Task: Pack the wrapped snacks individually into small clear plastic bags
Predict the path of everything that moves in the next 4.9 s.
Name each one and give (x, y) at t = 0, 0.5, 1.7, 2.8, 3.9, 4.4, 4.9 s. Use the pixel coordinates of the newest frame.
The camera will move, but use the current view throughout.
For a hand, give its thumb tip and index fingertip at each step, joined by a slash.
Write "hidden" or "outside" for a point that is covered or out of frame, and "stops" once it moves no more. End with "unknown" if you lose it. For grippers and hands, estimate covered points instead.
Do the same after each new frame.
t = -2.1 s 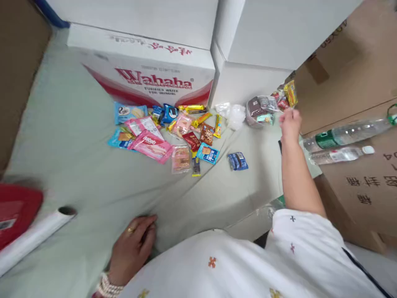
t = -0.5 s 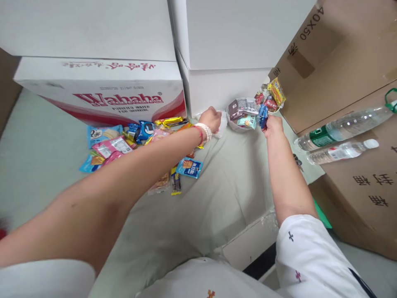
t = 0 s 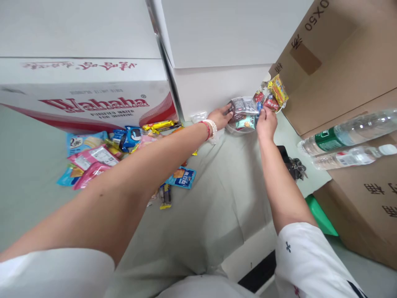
small dark blue snack packet: (260, 107) (256, 112) (258, 114) (254, 121) stops
small clear plastic bag: hidden hidden hidden hidden (139, 237) (139, 209) (132, 225)
left hand: (232, 114)/(231, 106) (231, 115)/(232, 106) (221, 123)/(223, 109) (58, 282)/(66, 269) outside/(92, 271) (102, 254)/(113, 257) (107, 242)/(122, 231)
right hand: (262, 108)/(260, 107) (257, 111)/(256, 109) (255, 114)/(256, 109) (237, 135)/(235, 131) (145, 238)/(155, 234) (152, 214)/(161, 210) (143, 220)/(141, 220)

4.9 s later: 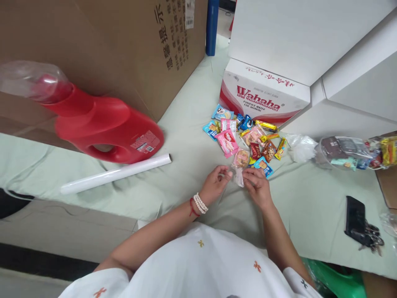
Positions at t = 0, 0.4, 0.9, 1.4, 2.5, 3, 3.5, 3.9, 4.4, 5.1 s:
small clear plastic bag: (239, 175) (238, 177) (233, 179) (218, 184) (220, 177) (213, 189) (195, 173) (203, 187) (220, 187) (231, 192)
left hand: (234, 175)/(230, 175) (235, 177)/(225, 179) (218, 173)/(210, 175) (216, 183)/(214, 195) (219, 189)/(222, 186) (199, 195)/(200, 194) (194, 188)/(191, 179) (199, 191)/(194, 191) (216, 203)/(214, 201) (204, 197)/(216, 193)
right hand: (244, 177)/(239, 176) (267, 178)/(265, 179) (263, 183)/(262, 183) (239, 208)/(226, 206) (223, 194)/(225, 194) (246, 192)/(245, 195) (229, 187)/(228, 190) (230, 189)/(224, 188) (217, 205)/(213, 206) (251, 200)/(249, 200)

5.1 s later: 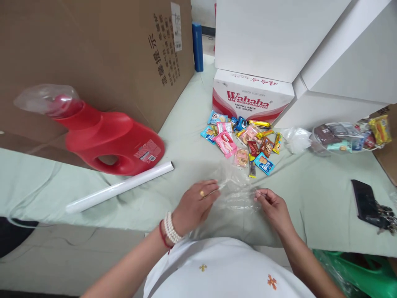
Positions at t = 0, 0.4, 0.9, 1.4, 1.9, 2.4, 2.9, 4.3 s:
small clear plastic bag: (236, 189) (248, 196) (249, 205) (251, 198) (245, 195) (243, 202) (246, 196) (240, 208)
pink clear-wrapped snack packets: (241, 157) (241, 157) (241, 157) (241, 157) (241, 157) (242, 160) (249, 136) (238, 190)
left hand: (210, 195)/(220, 190) (217, 187)/(215, 185) (222, 200)/(230, 200) (219, 190)/(226, 189) (224, 196)/(225, 176) (213, 217)/(222, 186) (211, 218)/(221, 187) (218, 218)/(220, 182)
right hand: (256, 193)/(255, 195) (277, 201)/(275, 201) (261, 181)/(259, 181) (268, 163)/(266, 166) (263, 188)/(256, 184) (246, 158)/(238, 158) (253, 145)/(252, 141) (235, 198)/(236, 183)

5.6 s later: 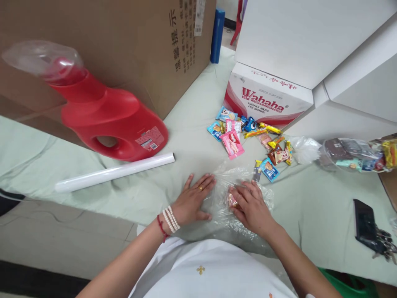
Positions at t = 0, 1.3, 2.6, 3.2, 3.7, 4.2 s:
small clear plastic bag: (234, 203) (232, 195) (246, 207) (232, 197) (223, 199) (234, 209)
pink clear-wrapped snack packets: (233, 199) (238, 198) (240, 198) (236, 201) (250, 221) (268, 235)
left hand: (210, 216)/(217, 182) (206, 230)/(223, 217) (229, 179)/(228, 181) (205, 185)/(211, 176) (188, 196)/(183, 177) (224, 201)/(234, 187)
right hand: (233, 205)/(228, 188) (251, 194)/(244, 193) unknown

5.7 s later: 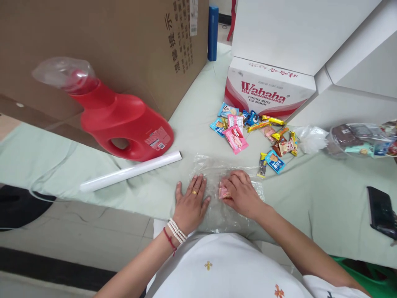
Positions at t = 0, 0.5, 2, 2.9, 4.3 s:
small clear plastic bag: (225, 192) (225, 193) (225, 181) (230, 186) (222, 193)
left hand: (207, 197)/(209, 180) (207, 197)/(208, 180) (198, 181)/(197, 183) (212, 185)/(217, 186) (210, 192)/(211, 196)
right hand: (223, 199)/(221, 182) (230, 192)/(223, 184) (236, 169)/(236, 166) (230, 170)/(227, 170) (237, 205)/(216, 201)

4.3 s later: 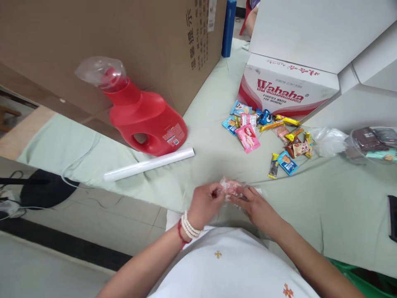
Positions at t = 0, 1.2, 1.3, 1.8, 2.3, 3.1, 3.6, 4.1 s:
small clear plastic bag: (233, 190) (250, 199) (249, 199) (246, 196) (244, 195) (247, 186) (332, 181) (342, 167)
pink clear-wrapped snack packets: (232, 189) (234, 192) (234, 192) (234, 191) (235, 192) (246, 186) (332, 181) (342, 167)
left hand: (222, 189)/(223, 193) (228, 188)/(223, 184) (228, 188)/(223, 184) (227, 188)/(222, 184) (227, 188)/(223, 185) (253, 206)/(257, 201) (230, 193)/(227, 185) (231, 190)/(227, 184)
right hand: (247, 203)/(226, 198) (267, 208)/(274, 201) (262, 211)/(271, 205) (262, 208)/(263, 201) (258, 203)/(265, 194) (258, 201)/(249, 189) (335, 186)/(341, 186) (355, 175)/(365, 173)

